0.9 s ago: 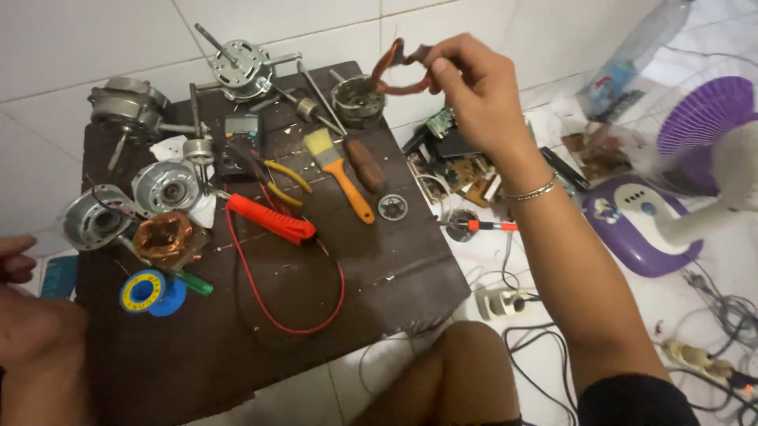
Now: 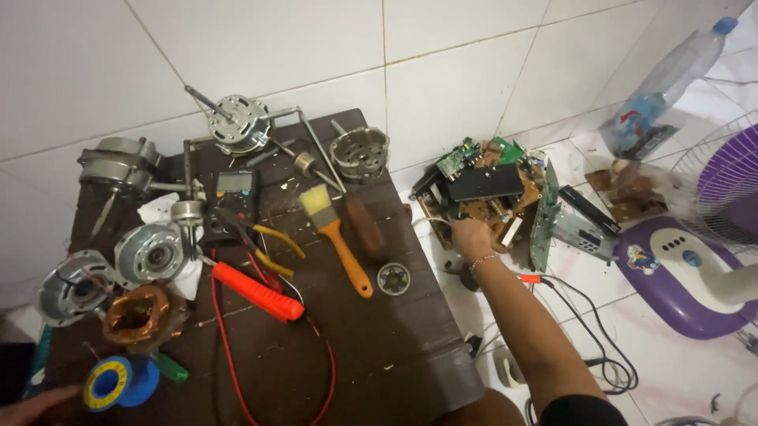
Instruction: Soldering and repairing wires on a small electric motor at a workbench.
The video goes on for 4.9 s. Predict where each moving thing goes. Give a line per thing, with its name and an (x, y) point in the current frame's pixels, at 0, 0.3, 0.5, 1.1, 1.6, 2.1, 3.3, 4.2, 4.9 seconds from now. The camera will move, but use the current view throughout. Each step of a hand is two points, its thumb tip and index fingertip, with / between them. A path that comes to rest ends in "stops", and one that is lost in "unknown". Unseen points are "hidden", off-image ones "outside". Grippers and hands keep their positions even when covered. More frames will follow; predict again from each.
white sheathed cable: (434, 221) (435, 177) (440, 96) (278, 99) outside outside (13, 230) (33, 188) (12, 188)
yellow-handled pliers: (265, 240) (265, 240) (265, 240) (265, 240) (230, 239) (209, 162) (194, 170) (180, 189) (176, 192)
left hand: (76, 416)/(90, 370) (71, 422)/(92, 373) (83, 417)/(97, 374) (103, 162)/(170, 130) outside (96, 201)/(98, 166) (142, 213)/(164, 207) (114, 190)/(125, 183) (114, 194)/(124, 194)
right hand: (460, 235)/(462, 240) (440, 193)/(447, 199) (451, 142)/(460, 154) (294, 75)/(300, 102) (240, 244)/(272, 219) (221, 165)/(232, 167) (189, 155)/(205, 187) (201, 192)/(234, 203) (200, 194)/(241, 201)

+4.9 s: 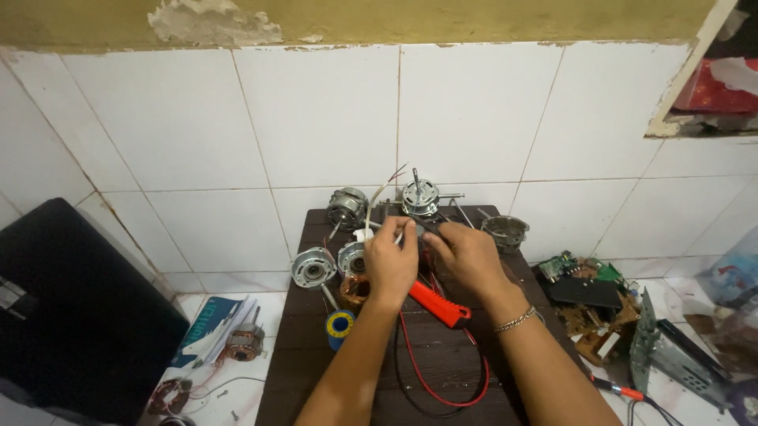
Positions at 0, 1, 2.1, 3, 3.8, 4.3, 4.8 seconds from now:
white sheathed cable: (370, 213) (378, 232) (375, 235) (379, 201) (374, 203) (373, 217) (376, 233)
yellow-handled pliers: (431, 232) (465, 224) (458, 278) hidden hidden hidden hidden
left hand: (414, 225)/(415, 226) (421, 232)/(421, 232) (421, 229)/(423, 231) (396, 218)/(403, 220) (398, 221)/(404, 223) (411, 224)/(416, 227) (420, 229)/(422, 231)
right hand: (428, 238)/(444, 248) (463, 226)/(474, 241) (440, 219)/(435, 220) (423, 232)/(423, 228) (440, 221)/(440, 222) (423, 232)/(417, 219) (435, 235)/(425, 235)

